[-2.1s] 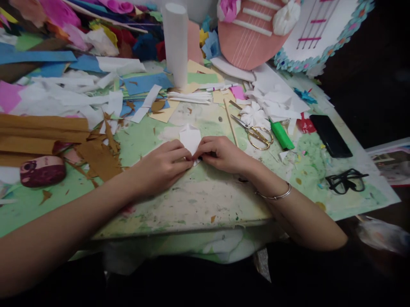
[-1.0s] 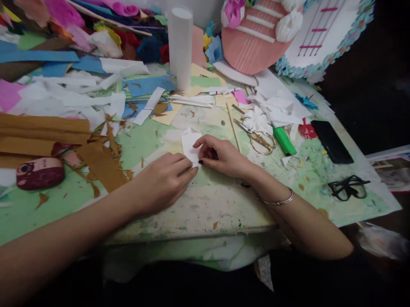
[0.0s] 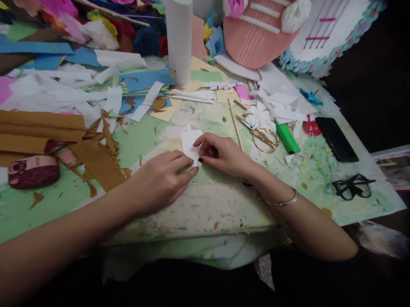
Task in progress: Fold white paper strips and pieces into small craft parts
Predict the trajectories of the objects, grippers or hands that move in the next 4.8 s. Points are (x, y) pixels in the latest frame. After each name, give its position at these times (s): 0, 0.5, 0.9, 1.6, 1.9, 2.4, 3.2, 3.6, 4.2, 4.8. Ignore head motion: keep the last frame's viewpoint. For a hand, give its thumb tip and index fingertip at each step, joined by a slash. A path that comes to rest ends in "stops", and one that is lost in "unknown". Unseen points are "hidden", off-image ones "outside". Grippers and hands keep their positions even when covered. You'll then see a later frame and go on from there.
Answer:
left hand: (192, 176)/(198, 172) (194, 178)/(200, 170) (194, 177)/(201, 172) (193, 161)/(195, 163) (191, 160)/(192, 162) (191, 160)/(190, 162) (192, 169)/(192, 172) (191, 174)/(192, 172) (192, 175)/(194, 173) (192, 174)/(198, 168)
right hand: (204, 159)/(196, 151) (203, 158)/(198, 150) (204, 157)/(200, 150) (210, 157)/(201, 162) (212, 158)/(200, 164) (213, 161)/(202, 167) (206, 160)/(204, 162) (205, 160)/(202, 158) stops

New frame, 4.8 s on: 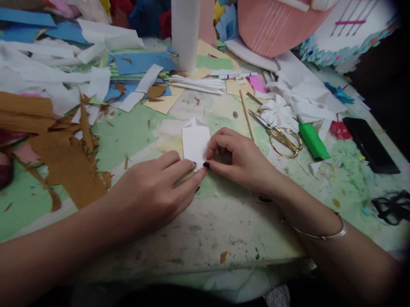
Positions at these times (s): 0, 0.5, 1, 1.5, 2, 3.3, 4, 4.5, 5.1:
folded white paper piece: (196, 145) (196, 145) (196, 145) (195, 146) (196, 144) (197, 144) (196, 142) (191, 140) (194, 136)
left hand: (193, 184)/(201, 175) (196, 184)/(202, 175) (195, 186)/(199, 178) (186, 190)/(200, 173) (195, 187)/(201, 177) (179, 134)/(193, 132) (181, 130)/(184, 135) (171, 126)/(172, 134) (169, 133)/(169, 139)
right hand: (210, 162)/(209, 162) (217, 157)/(214, 155) (204, 161)/(212, 161) (201, 159)/(212, 161) (200, 162)/(213, 163) (197, 168)/(203, 176) (203, 158)/(203, 168) (215, 147)/(204, 154) (225, 139)/(215, 144)

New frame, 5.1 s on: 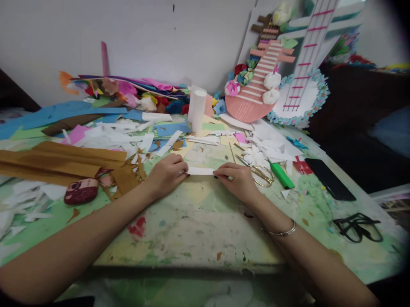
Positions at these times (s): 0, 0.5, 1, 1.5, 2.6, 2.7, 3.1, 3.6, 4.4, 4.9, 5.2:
left hand: (186, 170)/(185, 173) (186, 175)/(187, 177) (186, 178)/(187, 181) (188, 177)/(187, 181) (188, 177)/(185, 181) (187, 178)/(184, 181) (187, 177)/(184, 181) (185, 178)/(184, 180) (185, 179)/(183, 177) (187, 176)/(191, 180) (189, 187)/(191, 184)
right hand: (218, 174)/(213, 176) (220, 178)/(214, 181) (221, 182)/(217, 182) (220, 181)/(217, 182) (219, 181)/(218, 182) (219, 180)/(219, 182) (218, 184)/(218, 182) (220, 182)/(218, 182) (221, 181)/(216, 179) (221, 183)/(211, 183) (217, 188)/(211, 188)

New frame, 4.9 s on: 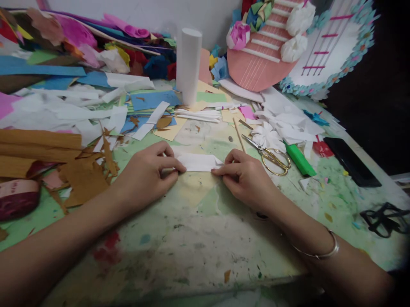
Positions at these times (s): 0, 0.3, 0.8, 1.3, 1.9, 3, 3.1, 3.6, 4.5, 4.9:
folded white paper piece: (198, 162) (197, 161) (197, 161) (196, 162) (196, 162) (197, 163) (197, 163) (198, 161) (180, 151) (190, 160)
left hand: (177, 168)/(184, 172) (181, 183)/(185, 177) (177, 186)/(193, 170) (176, 185)/(195, 169) (175, 187)/(196, 170) (168, 181)/(172, 178) (167, 181)/(169, 184) (172, 179)/(171, 180) (184, 158)/(174, 139) (179, 161)/(172, 138)
right hand: (224, 174)/(211, 175) (219, 182)/(212, 181) (215, 187)/(204, 171) (216, 187)/(208, 172) (215, 186)/(205, 169) (231, 171)/(217, 174) (229, 172)/(217, 177) (199, 144)/(190, 144) (193, 127)/(198, 114) (220, 169)/(210, 162)

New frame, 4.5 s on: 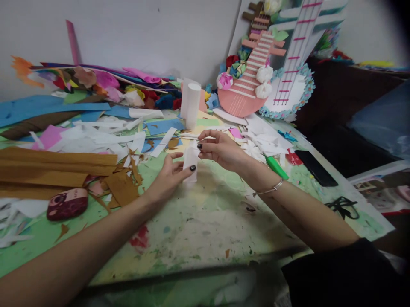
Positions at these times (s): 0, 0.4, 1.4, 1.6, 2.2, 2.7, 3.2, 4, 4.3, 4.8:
folded white paper piece: (191, 164) (196, 170) (202, 174) stops
left hand: (195, 168)/(185, 156) (190, 171)/(182, 155) (188, 174)/(189, 177) (187, 174)/(189, 177) (189, 175)/(187, 179) stops
right hand: (199, 148)/(202, 140) (218, 176)/(210, 171) (222, 176)/(216, 177) stops

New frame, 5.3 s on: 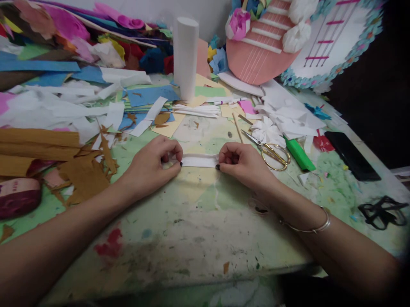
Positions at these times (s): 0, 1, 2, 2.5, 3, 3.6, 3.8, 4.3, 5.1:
left hand: (179, 163)/(179, 163) (184, 179)/(197, 165) (184, 173)/(188, 169) (184, 166)/(190, 163) (183, 160)/(188, 161) (183, 153)/(180, 151) (184, 153)/(183, 153) (183, 155)/(178, 155) (179, 158)/(179, 159)
right hand: (223, 167)/(219, 165) (214, 180)/(204, 164) (221, 172)/(216, 175) (217, 165)/(216, 172) (224, 160)/(218, 164) (216, 155)/(222, 158) (220, 156)/(219, 157) (220, 160)/(221, 162) (221, 160)/(218, 161)

